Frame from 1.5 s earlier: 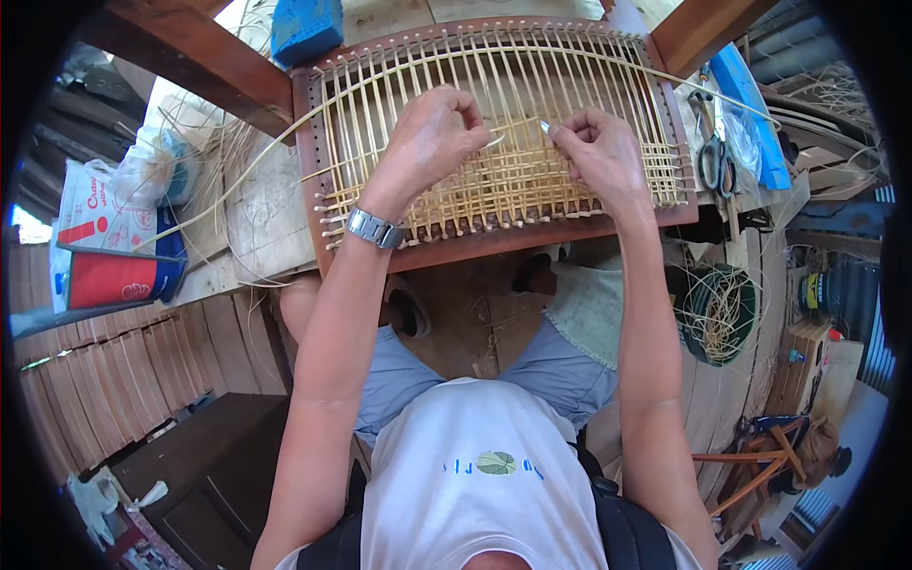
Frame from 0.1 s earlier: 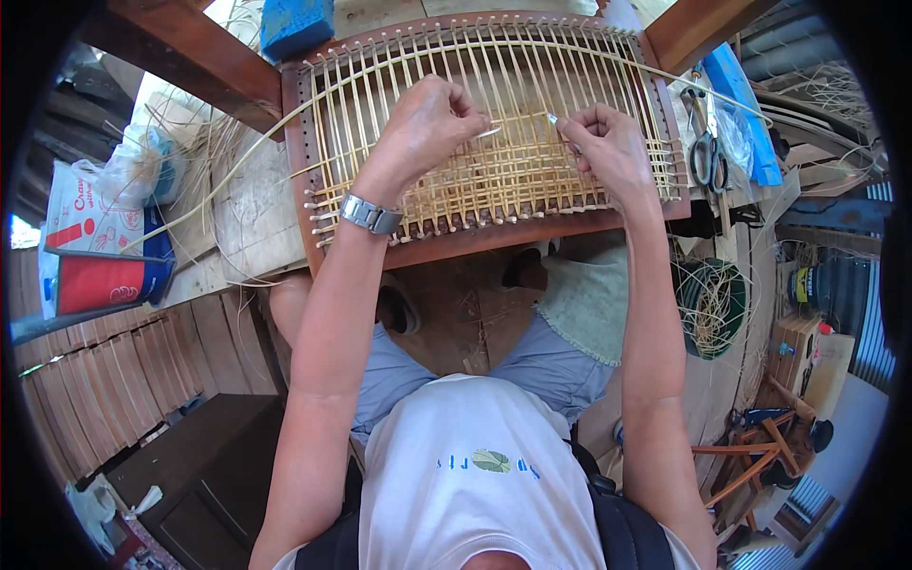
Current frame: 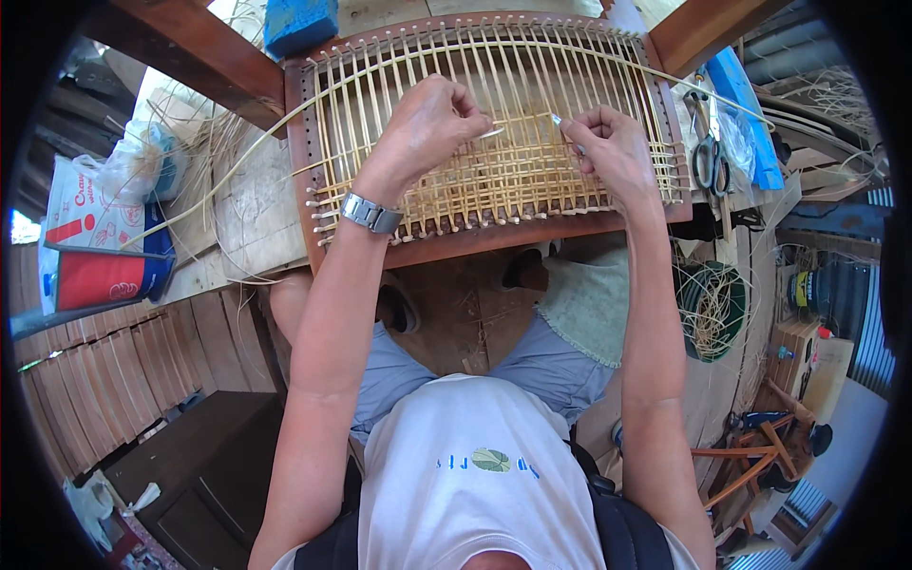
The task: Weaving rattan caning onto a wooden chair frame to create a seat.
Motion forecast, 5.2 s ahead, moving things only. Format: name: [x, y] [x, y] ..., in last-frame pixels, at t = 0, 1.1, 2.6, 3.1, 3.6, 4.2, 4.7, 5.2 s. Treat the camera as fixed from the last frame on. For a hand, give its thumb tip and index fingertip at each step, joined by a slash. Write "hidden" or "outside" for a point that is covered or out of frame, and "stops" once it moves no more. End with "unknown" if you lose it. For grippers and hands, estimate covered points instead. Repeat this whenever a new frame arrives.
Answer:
thin rattan weaving strand: [502, 123] [517, 121] [523, 119] [516, 120] [525, 116] [551, 114] [552, 112] [671, 121]
flat metal weaving tool: [557, 121] [595, 126] [573, 127] [583, 123] [591, 127] [589, 115] [625, 119] [726, 122]
left hand: [488, 124]/[466, 131] [494, 121]/[476, 125] [511, 119]/[488, 120] [496, 123]/[477, 125] [505, 113]/[482, 121] [519, 129]/[491, 128] [488, 114]/[480, 115] [656, 119]/[651, 108]
right hand: [564, 122]/[575, 133] [604, 125]/[617, 130] [586, 128]/[602, 132] [588, 124]/[595, 134] [600, 127]/[615, 132] [588, 111]/[604, 124] [627, 116]/[644, 113] [720, 122]/[737, 126]

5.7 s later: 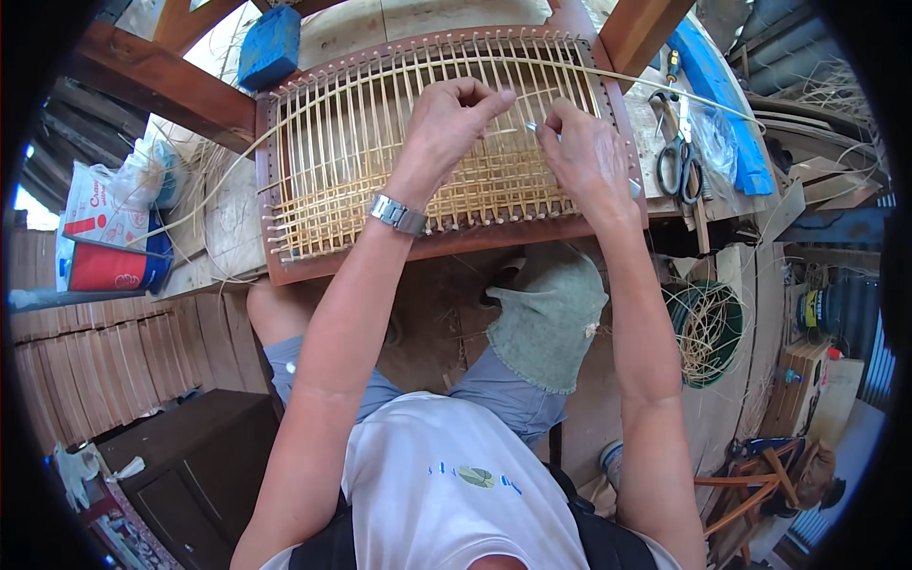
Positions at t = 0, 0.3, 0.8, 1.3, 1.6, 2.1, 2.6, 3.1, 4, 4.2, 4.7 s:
thin rattan weaving strand: [510, 114] [510, 124] [515, 142] [512, 138] [524, 139] [524, 137] [525, 127] [520, 128] [525, 127] stops
flat metal weaving tool: [533, 127] [536, 131] [536, 132] [549, 128] [555, 136] [561, 130] [567, 131] [558, 128] [579, 125] [581, 126] [588, 127]
left hand: [508, 98]/[500, 110] [495, 125]/[477, 126] [502, 121]/[488, 115] [496, 133]/[483, 136] [511, 124]/[497, 129] [515, 127]/[496, 131] [513, 119]/[498, 132] [509, 123]/[493, 136] [511, 123]/[498, 133] [509, 124]/[497, 131] [522, 117]/[506, 125]
right hand: [540, 125]/[556, 125] [544, 131]/[556, 136] [545, 130]/[557, 138] [555, 129]/[564, 141] [570, 134]/[581, 132] [568, 133]/[578, 141] [574, 133]/[588, 138] [560, 131]/[590, 146] [590, 122]/[599, 115] [588, 125]/[601, 123] [592, 122]/[602, 115]

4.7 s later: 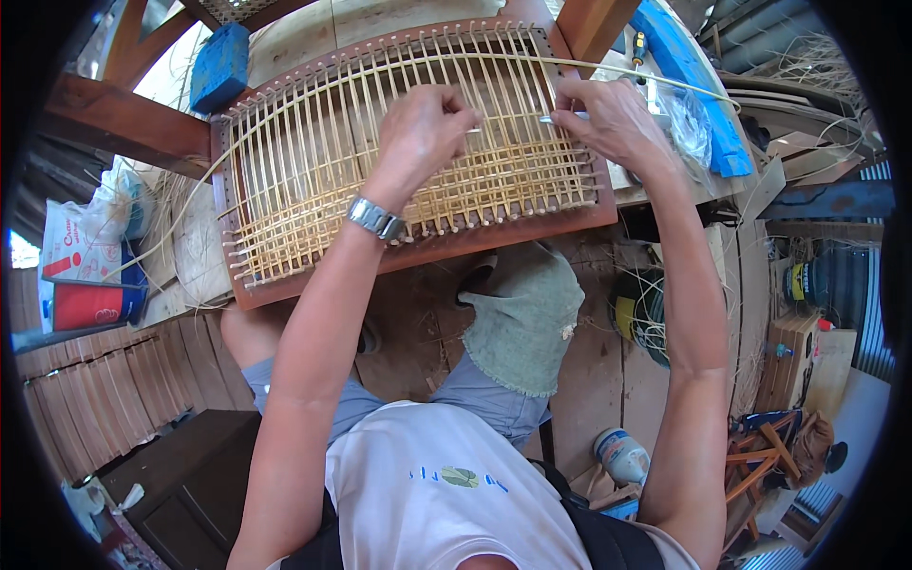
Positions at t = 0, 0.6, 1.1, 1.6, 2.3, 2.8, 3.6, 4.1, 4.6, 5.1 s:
thin rattan weaving strand: [487, 123] [486, 121] [482, 124] [482, 123] [487, 121] [517, 120] [491, 119] [490, 122] [497, 117] [505, 117]
flat metal weaving tool: [550, 120] [548, 118] [546, 121] [541, 124] [549, 120] [556, 118] [551, 118] [550, 117] [546, 108] [572, 96]
left hand: [478, 116]/[464, 125] [472, 121]/[459, 129] [470, 122]/[459, 130] [470, 122]/[458, 129] [474, 112]/[452, 118] [496, 109]/[531, 101] [469, 102]/[456, 96] [477, 120]/[461, 129] [486, 119]/[468, 118] [474, 124]/[467, 118]
right hand: [554, 115]/[565, 107] [556, 118]/[574, 119] [552, 119]/[576, 124] [545, 124]/[575, 124] [599, 83]/[605, 77] [575, 113]/[585, 113] [560, 114]/[571, 121] [560, 115]/[573, 122] [552, 108]/[574, 112] [578, 98]/[592, 103]

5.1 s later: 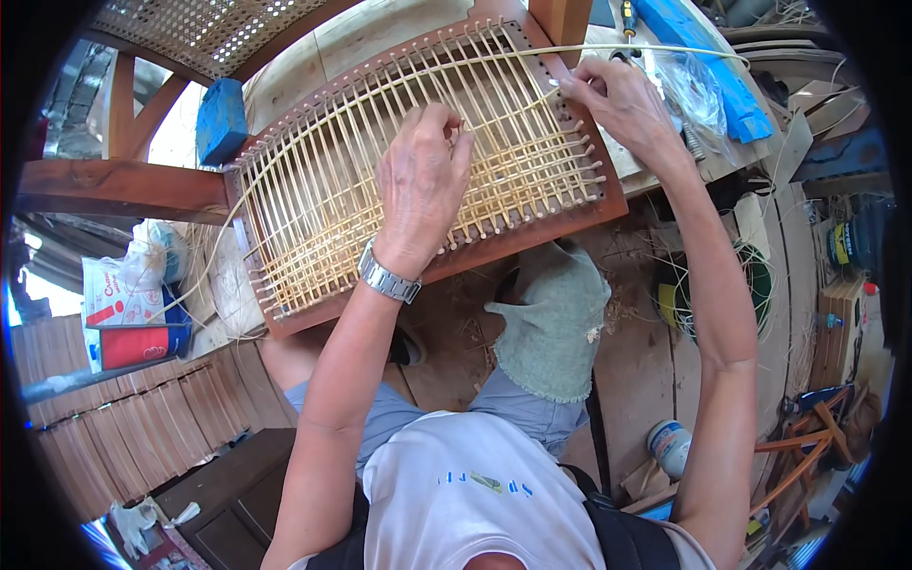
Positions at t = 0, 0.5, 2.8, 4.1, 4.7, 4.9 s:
thin rattan weaving strand: [492, 121] [532, 111] [529, 112] [543, 99] [540, 104] [575, 117]
flat metal weaving tool: [560, 84] [636, 74] [561, 111] [548, 99] [585, 89] [654, 102]
left hand: [459, 135]/[450, 130] [499, 114]/[495, 99] [520, 107]/[507, 118] [540, 101]/[512, 112] [522, 114]/[515, 114] [533, 106]/[532, 100]
right hand: [565, 85]/[584, 87] [604, 97]/[629, 108] [581, 97]/[593, 96] [564, 98]/[582, 101] [566, 96]/[584, 97] [626, 106]/[639, 114]

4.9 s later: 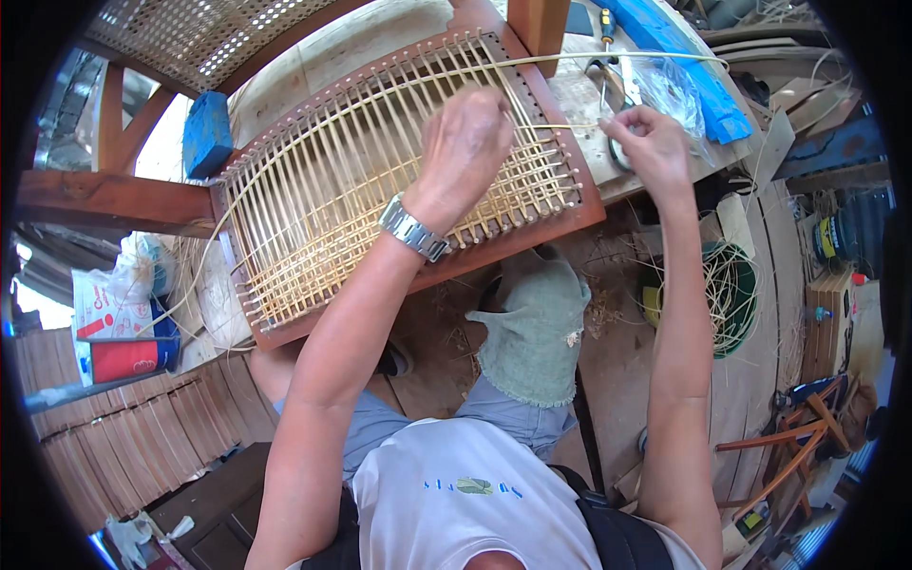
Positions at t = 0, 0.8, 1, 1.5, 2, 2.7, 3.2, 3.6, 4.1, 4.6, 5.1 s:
thin rattan weaving strand: [549, 127] [542, 117] [540, 127] [366, 181] [371, 188] [369, 185] [379, 179] stops
flat metal weaving tool: [624, 108] [559, 95] [584, 140] [584, 140] [584, 140] hidden hidden hidden hidden hidden hidden
black-handled scissors: [630, 94] [630, 94] [630, 94] [630, 94] [630, 94] [630, 94] [630, 94] [630, 94] [630, 94] [630, 115] [669, 108]
left hand: [507, 117]/[506, 112] [534, 116]/[530, 108] [530, 120]/[532, 117] [527, 122]/[524, 120] [538, 127]/[538, 119] [533, 138]/[521, 133] [536, 138]/[527, 130] [534, 142]/[530, 132] [530, 136]/[524, 129] stops
right hand: [600, 114]/[613, 121] [560, 94]/[561, 87] [583, 102]/[587, 97] [679, 94]/[677, 90] [665, 91]/[670, 91] [694, 81]/[694, 70] [563, 124]/[563, 113] [561, 125]/[560, 111] [556, 125]/[547, 112] [625, 110]/[644, 95] [668, 87]/[670, 78]

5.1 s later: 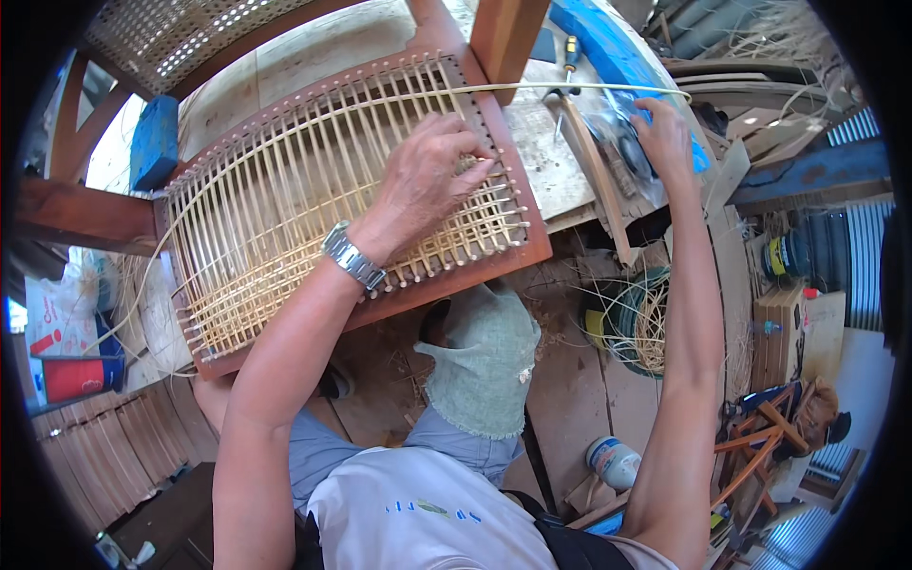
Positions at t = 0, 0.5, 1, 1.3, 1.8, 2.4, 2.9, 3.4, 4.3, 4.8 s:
thin rattan weaving strand: [321, 202] [317, 202] [316, 201] [261, 237] [312, 201] [320, 204] [340, 197] [353, 185] [269, 230] [245, 248]
wooden-handled hammer: [594, 168] [598, 158] [541, 184] [570, 164] hidden hidden [518, 190] [518, 190] hidden hidden
left hand: [487, 165]/[477, 158] [489, 161]/[479, 153] [495, 161]/[482, 150] [423, 167]/[417, 126] [187, 282]/[187, 292] [158, 302]/[158, 320] [178, 312]/[184, 299] [169, 292]/[176, 275] [172, 289]/[187, 284] [187, 290]/[189, 292]
right hand: [631, 118]/[634, 109] [611, 192]/[615, 162] [584, 224]/[582, 176] [593, 193]/[596, 162] [528, 152]/[533, 134] [526, 156]/[526, 142] [619, 162]/[624, 156] [542, 159]/[542, 148] [593, 174]/[583, 172] [615, 162]/[630, 157]

